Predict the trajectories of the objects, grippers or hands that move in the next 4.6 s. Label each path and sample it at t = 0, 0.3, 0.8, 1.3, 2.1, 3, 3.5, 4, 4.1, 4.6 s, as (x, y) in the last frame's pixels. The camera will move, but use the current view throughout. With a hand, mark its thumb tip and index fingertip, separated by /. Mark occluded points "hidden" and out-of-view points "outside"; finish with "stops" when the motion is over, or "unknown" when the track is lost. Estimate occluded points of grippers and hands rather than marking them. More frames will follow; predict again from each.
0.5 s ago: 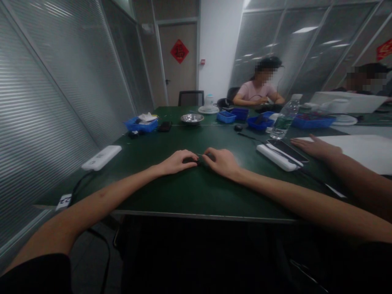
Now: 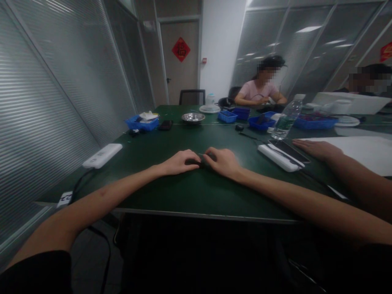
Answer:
small black plastic part: (200, 164) (200, 165) (195, 165) (162, 143) (139, 140) stops
left hand: (198, 168)/(203, 165) (199, 168)/(202, 164) (194, 168)/(194, 165) (161, 146)/(161, 144) (140, 144)/(140, 139) (137, 141)/(141, 139) (138, 140)/(140, 138) stops

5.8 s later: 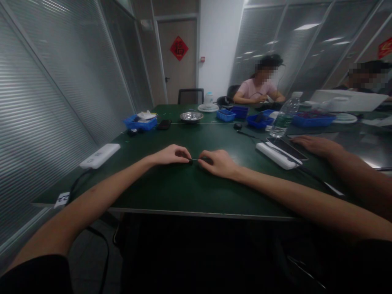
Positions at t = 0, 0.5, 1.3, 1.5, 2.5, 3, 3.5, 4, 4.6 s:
small black plastic part: (190, 161) (190, 162) (196, 161) (196, 160) (178, 148) (151, 139) (150, 139) (148, 141) (153, 141)
left hand: (188, 161)/(190, 159) (188, 162)/(191, 160) (194, 164)/(198, 157) (194, 164)/(199, 156) (177, 149)/(180, 146) (150, 140)/(153, 139) (149, 141)/(153, 139) (145, 141)/(148, 140) (152, 143)/(153, 138)

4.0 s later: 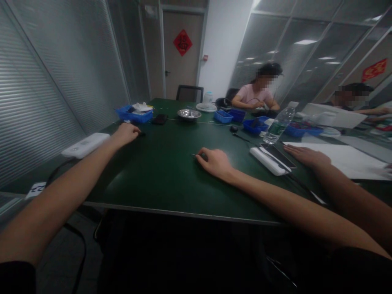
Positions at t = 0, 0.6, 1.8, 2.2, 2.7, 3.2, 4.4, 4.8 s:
small black plastic part: (142, 134) (147, 135) (125, 131) (125, 131) hidden hidden hidden hidden
small black plastic part: hidden hidden hidden hidden hidden (129, 128) (186, 158) (186, 160)
left hand: (139, 134)/(141, 134) (146, 137)/(147, 131) (121, 133)/(124, 129) (120, 133)/(125, 129) (127, 132)/(127, 131) (127, 133)/(129, 128) (184, 160)/(190, 155) (184, 161)/(189, 158)

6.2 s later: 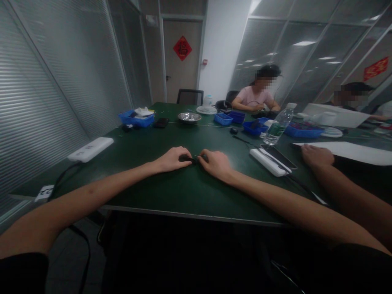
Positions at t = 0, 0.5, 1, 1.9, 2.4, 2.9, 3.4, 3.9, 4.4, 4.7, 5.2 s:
small black plastic part: (193, 161) (189, 158) (190, 161) (161, 138) (129, 135) (129, 135) (131, 135) hidden hidden hidden hidden
small black plastic part: hidden hidden hidden hidden hidden hidden hidden hidden hidden (131, 136) (170, 147)
left hand: (191, 164)/(193, 161) (191, 162)/(189, 160) (193, 166)/(191, 162) (163, 142)/(162, 140) (131, 138)/(131, 134) (131, 138)/(131, 136) (129, 137)/(131, 135) (129, 136)/(130, 133) (131, 136)/(130, 133) (131, 137)/(129, 135) (167, 148)/(169, 147)

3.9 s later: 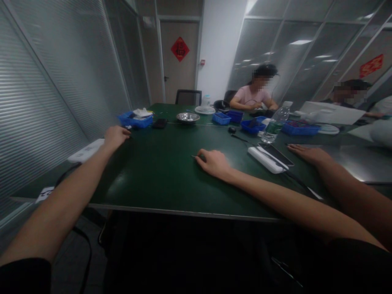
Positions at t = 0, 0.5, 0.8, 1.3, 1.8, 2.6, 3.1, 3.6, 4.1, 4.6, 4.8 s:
small black plastic part: hidden hidden (130, 137) (169, 147) (185, 158) (187, 161) (187, 160) (186, 160) (192, 166) (182, 156) (156, 140)
left hand: (129, 137)/(130, 134) (130, 137)/(129, 134) (131, 138)/(128, 136) (166, 148)/(168, 147) (182, 159)/(185, 156) (184, 162)/(187, 158) (183, 163)/(188, 158) (184, 162)/(188, 158) (188, 167)/(194, 164) (178, 157)/(184, 154) (155, 142)/(158, 139)

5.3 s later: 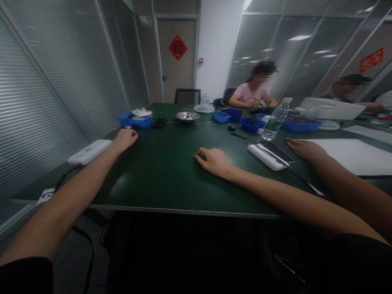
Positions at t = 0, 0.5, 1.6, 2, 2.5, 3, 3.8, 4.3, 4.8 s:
small black plastic part: hidden hidden (162, 142) (183, 157) (186, 159) (184, 158) (130, 137) (129, 137) hidden
left hand: (137, 137)/(138, 137) (135, 136)/(139, 134) (160, 144)/(161, 142) (180, 159)/(184, 156) (184, 162)/(188, 159) (181, 161)/(188, 156) (130, 140)/(128, 135) unknown

